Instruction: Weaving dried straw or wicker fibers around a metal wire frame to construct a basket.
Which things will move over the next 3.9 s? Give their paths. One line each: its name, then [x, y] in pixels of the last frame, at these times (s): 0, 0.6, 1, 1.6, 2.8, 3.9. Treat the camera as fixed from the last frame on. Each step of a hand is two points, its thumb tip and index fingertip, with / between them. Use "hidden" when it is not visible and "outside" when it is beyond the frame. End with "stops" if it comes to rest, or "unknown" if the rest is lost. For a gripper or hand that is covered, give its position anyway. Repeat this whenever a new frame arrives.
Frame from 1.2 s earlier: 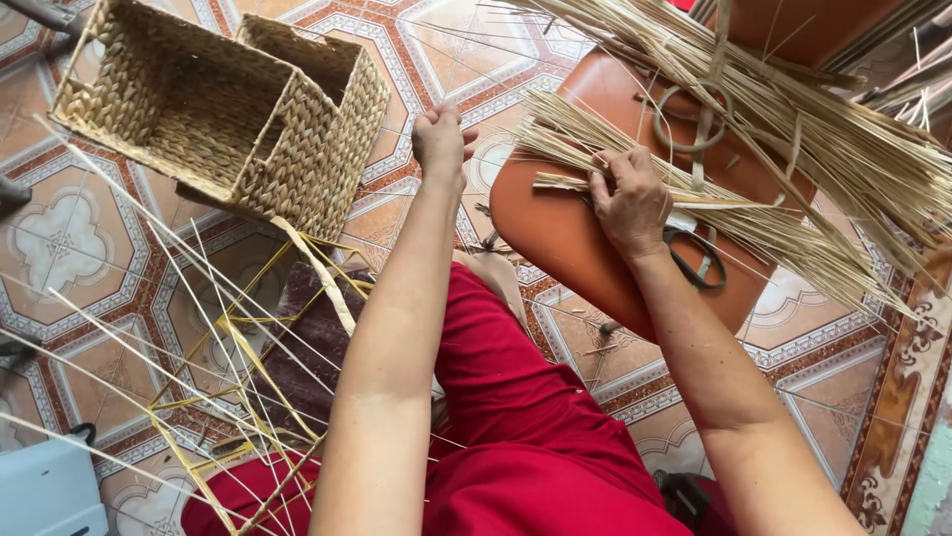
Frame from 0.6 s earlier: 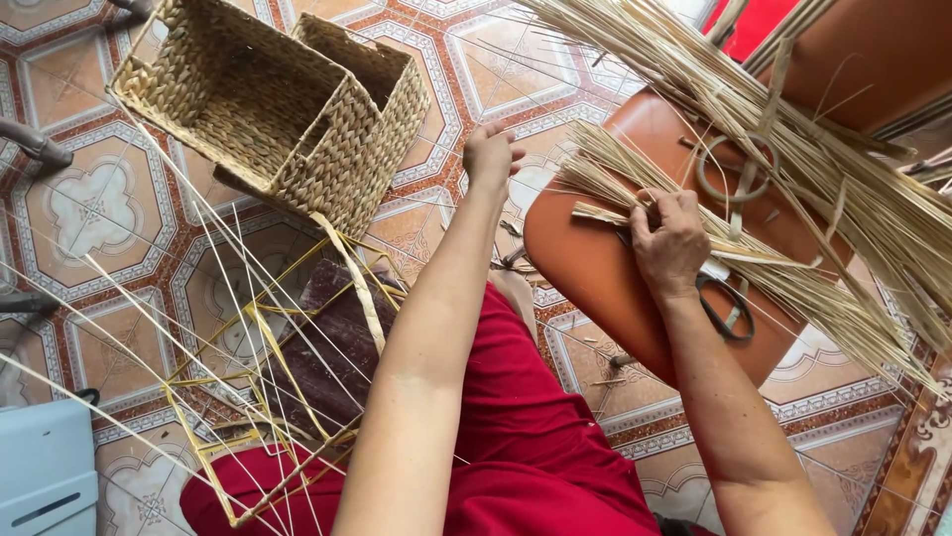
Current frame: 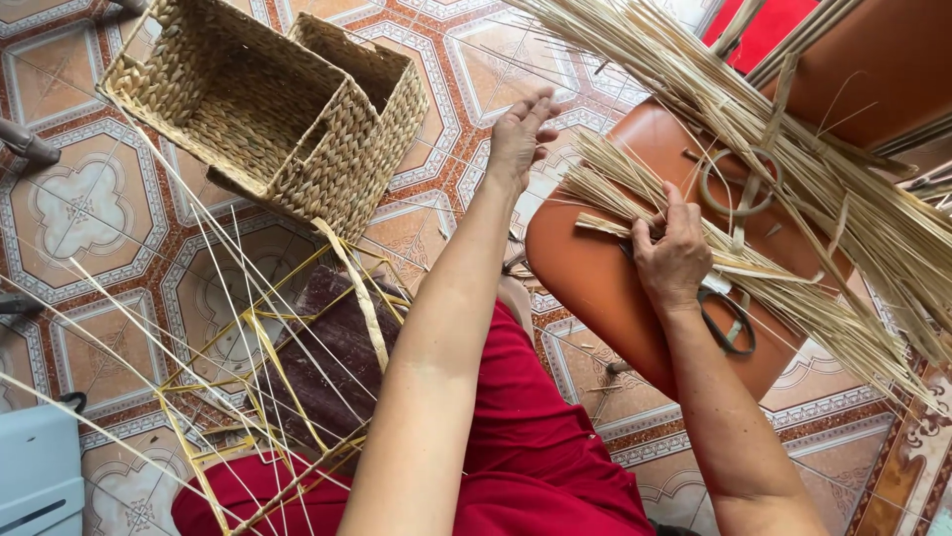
thin straw strands: [577, 143] [379, 119] [374, 276] [424, 308] [406, 295] [387, 352]
left hand: [550, 104]/[542, 97] [269, 47]/[276, 32] [282, 181]/[298, 167] [381, 333]/[399, 307] [368, 368]/[350, 340] [379, 351]/[379, 349]
right hand: [641, 221]/[669, 184] [643, 214]/[674, 182] [524, 249]/[502, 249] [405, 267]/[404, 278] [429, 251]/[420, 255] [370, 328]/[367, 326]

